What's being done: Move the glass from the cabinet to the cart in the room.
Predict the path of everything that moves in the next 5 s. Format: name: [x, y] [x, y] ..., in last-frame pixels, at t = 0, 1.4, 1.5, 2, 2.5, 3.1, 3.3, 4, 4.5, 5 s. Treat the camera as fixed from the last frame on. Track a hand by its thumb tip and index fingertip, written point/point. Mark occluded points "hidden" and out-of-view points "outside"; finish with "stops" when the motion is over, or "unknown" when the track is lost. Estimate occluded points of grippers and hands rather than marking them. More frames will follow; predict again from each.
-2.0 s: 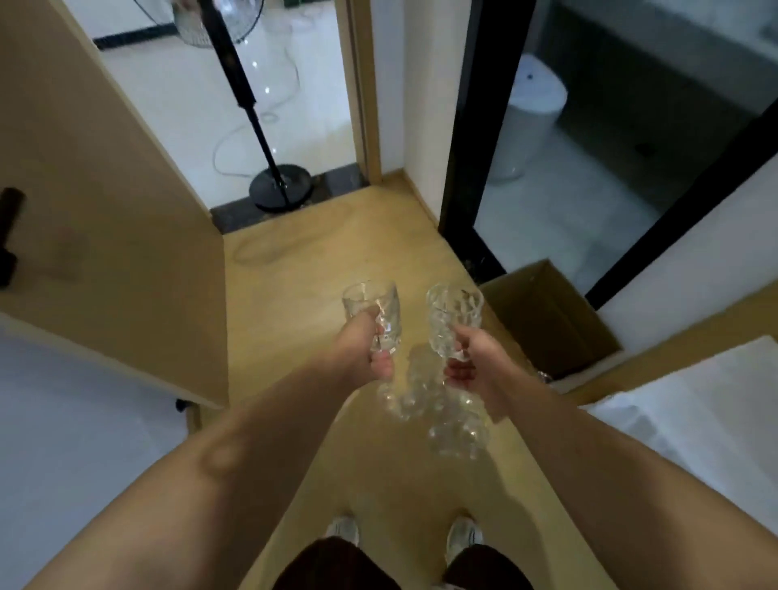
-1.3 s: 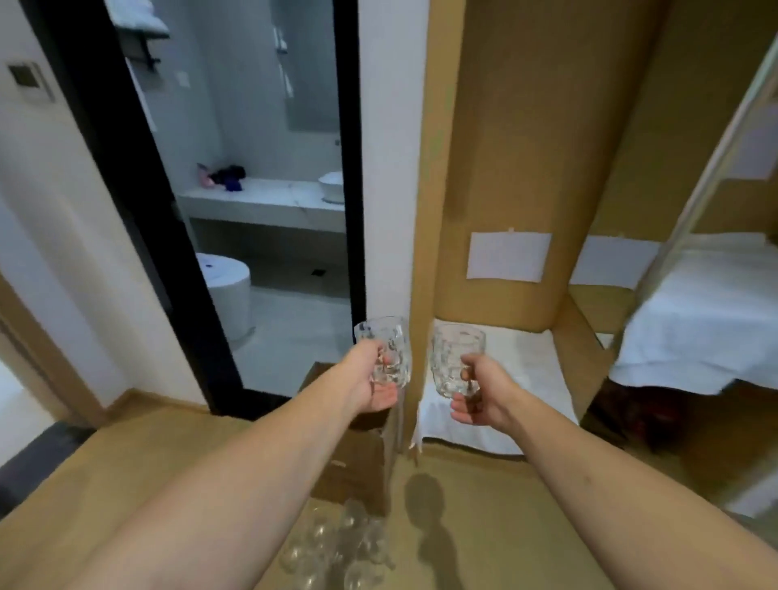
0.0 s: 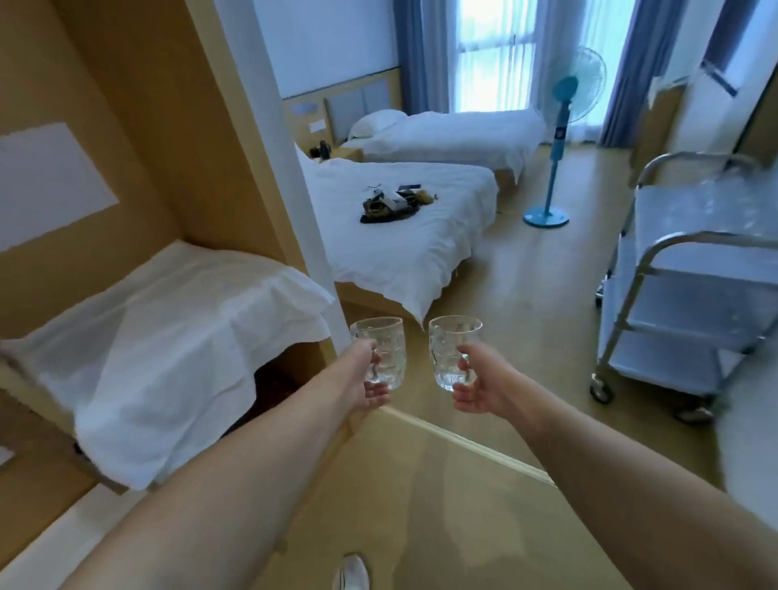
clear dimpled glass mug: [379, 352] [545, 219] [550, 222] [569, 196] [578, 184] [650, 181] [669, 192] [711, 206] [721, 223] [730, 220]
clear dimpled glass mug: [455, 352] [609, 252] [614, 247] [612, 211] [605, 189] [676, 191] [692, 199] [719, 207] [731, 222] [744, 224]
left hand: [380, 345]/[391, 363] [544, 217]/[548, 224] [550, 218]/[555, 226] [571, 193]/[571, 200] [576, 184]/[573, 189] [646, 182]/[638, 185] [666, 192]/[657, 195] [686, 217]/[690, 216] [704, 229]/[696, 232] [718, 230]/[715, 233]
right hand: [457, 350]/[457, 368] [608, 248]/[598, 258] [612, 244]/[603, 254] [615, 209]/[604, 219] [609, 193]/[602, 199] [678, 196]/[668, 200] [693, 205]/[683, 209] [704, 227]/[693, 221] [707, 238]/[701, 236] [721, 234]/[712, 242]

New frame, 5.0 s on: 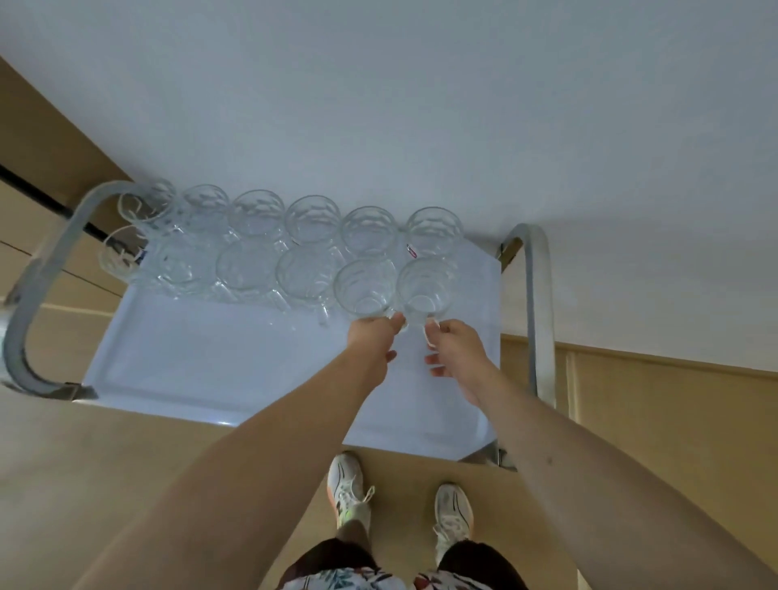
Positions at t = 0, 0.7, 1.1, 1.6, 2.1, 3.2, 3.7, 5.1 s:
clear dimpled glass mug: [427, 287] [448, 317] hidden hidden hidden hidden hidden hidden
left hand: [404, 318]/[394, 319] [478, 271]/[461, 254] outside unknown
right hand: [430, 320]/[429, 332] [518, 291]/[526, 269] outside unknown

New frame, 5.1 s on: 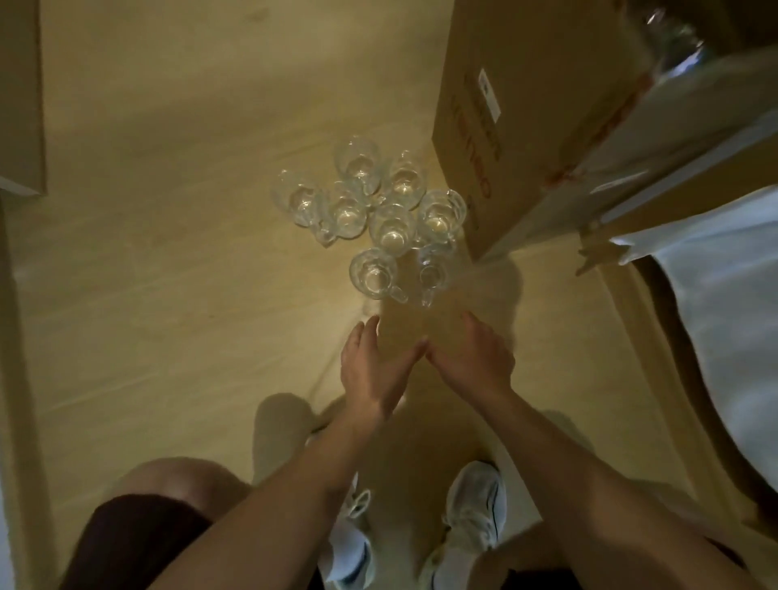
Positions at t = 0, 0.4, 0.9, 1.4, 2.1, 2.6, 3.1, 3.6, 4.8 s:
clear dimpled glass mug: [374, 273] [374, 273] [372, 272] [354, 269] hidden hidden hidden hidden hidden
clear dimpled glass mug: [433, 268] [433, 268] [440, 270] [460, 280] hidden hidden hidden hidden hidden
left hand: [428, 334]/[376, 315] [411, 294]/[411, 301] [414, 277]/[422, 281] [366, 276]/[372, 291] unknown
right hand: [420, 339]/[462, 313] [408, 298]/[409, 302] [426, 303]/[428, 305] [447, 308]/[462, 323] unknown

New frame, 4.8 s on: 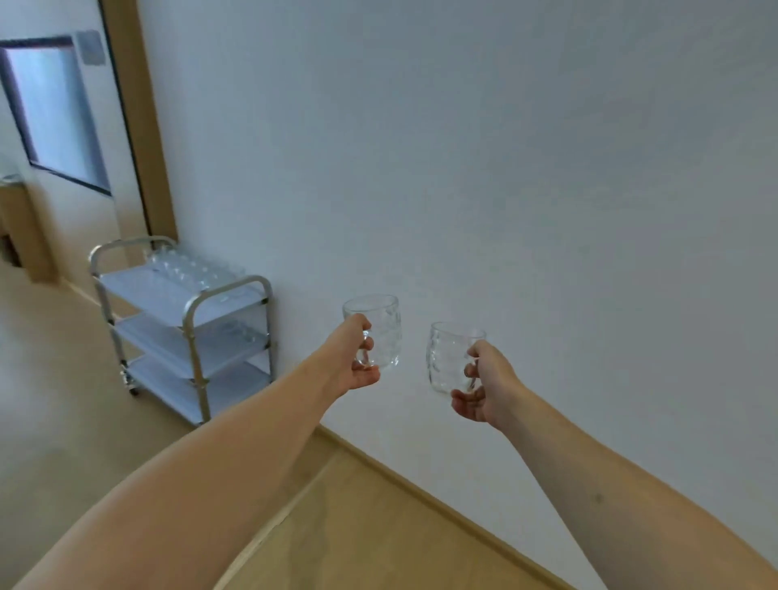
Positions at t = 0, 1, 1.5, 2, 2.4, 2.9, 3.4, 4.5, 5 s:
clear dimpled glass mug: [373, 331] [166, 299] [119, 278] [78, 267] [42, 247] [41, 240] [51, 240] [102, 249] [122, 254]
clear dimpled glass mug: [456, 358] [232, 290] [171, 262] [120, 255] [91, 243] [80, 233] [76, 232] [111, 237] [130, 245]
left hand: [372, 331]/[373, 336] [164, 294]/[170, 306] [116, 269]/[123, 279] [76, 261]/[84, 272] [42, 242]/[49, 253] [39, 235]/[43, 245] [56, 237]/[56, 244] [107, 258]/[107, 263] [116, 273]/[121, 272]
right hand: [465, 355]/[466, 368] [233, 291]/[232, 302] [179, 262]/[178, 271] [131, 260]/[132, 265] [100, 247]/[101, 251] [91, 238]/[90, 242] [96, 244]/[94, 247] [126, 266]/[120, 267] [138, 276]/[130, 275]

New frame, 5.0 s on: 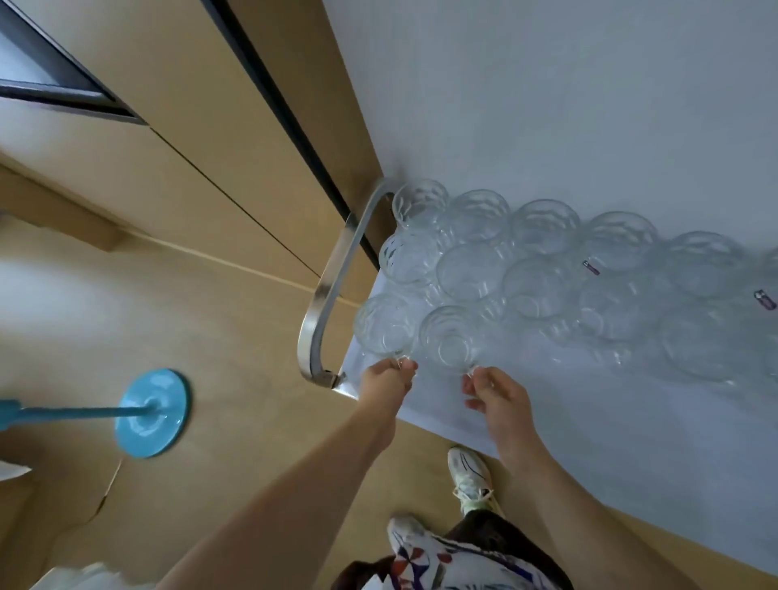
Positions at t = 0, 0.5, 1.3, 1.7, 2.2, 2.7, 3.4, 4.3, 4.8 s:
clear dimpled glass mug: [387, 326] [391, 313] [364, 327] [364, 327] hidden hidden hidden hidden hidden
clear dimpled glass mug: [451, 338] [446, 337] [413, 358] [413, 358] hidden hidden hidden hidden hidden
left hand: [407, 375]/[419, 372] [413, 357]/[417, 358] [467, 445]/[475, 405] outside unknown
right hand: [476, 371]/[464, 384] [471, 367]/[462, 379] [490, 515]/[537, 510] outside unknown

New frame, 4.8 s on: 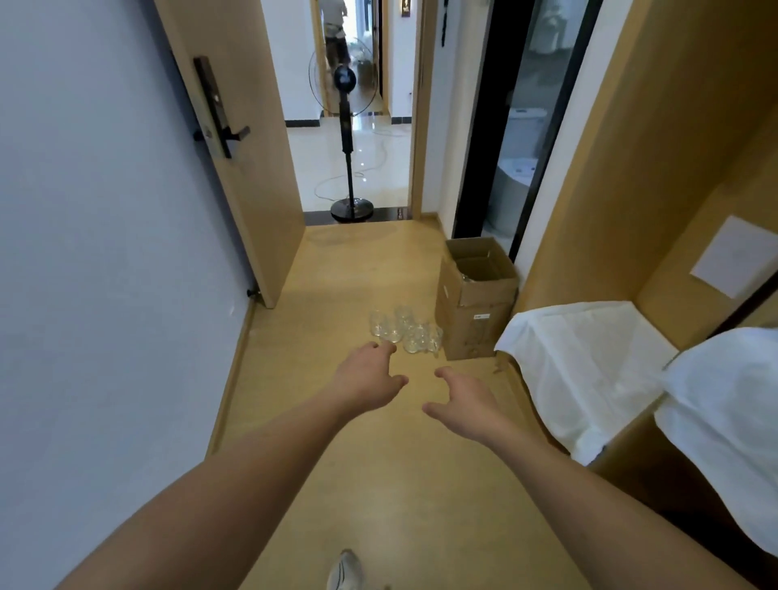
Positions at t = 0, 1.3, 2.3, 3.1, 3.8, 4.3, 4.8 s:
clear dimpled glass mug: [379, 325] [379, 325] [379, 325] [377, 321] [361, 268] [348, 104] [308, 39]
clear dimpled glass mug: [394, 331] [394, 331] [394, 331] [396, 328] [390, 276] [376, 109] [351, 39]
left hand: [406, 374]/[390, 344] [359, 235]/[351, 231] [372, 310]/[368, 312] [382, 326]/[384, 325] [363, 261]/[362, 264] [340, 90]/[341, 98] [304, 25]/[309, 34]
right hand: [420, 401]/[436, 367] [381, 246]/[391, 242] [383, 311]/[391, 315] [383, 329]/[381, 330] [390, 272]/[387, 272] [377, 102]/[372, 104] [357, 36]/[358, 42]

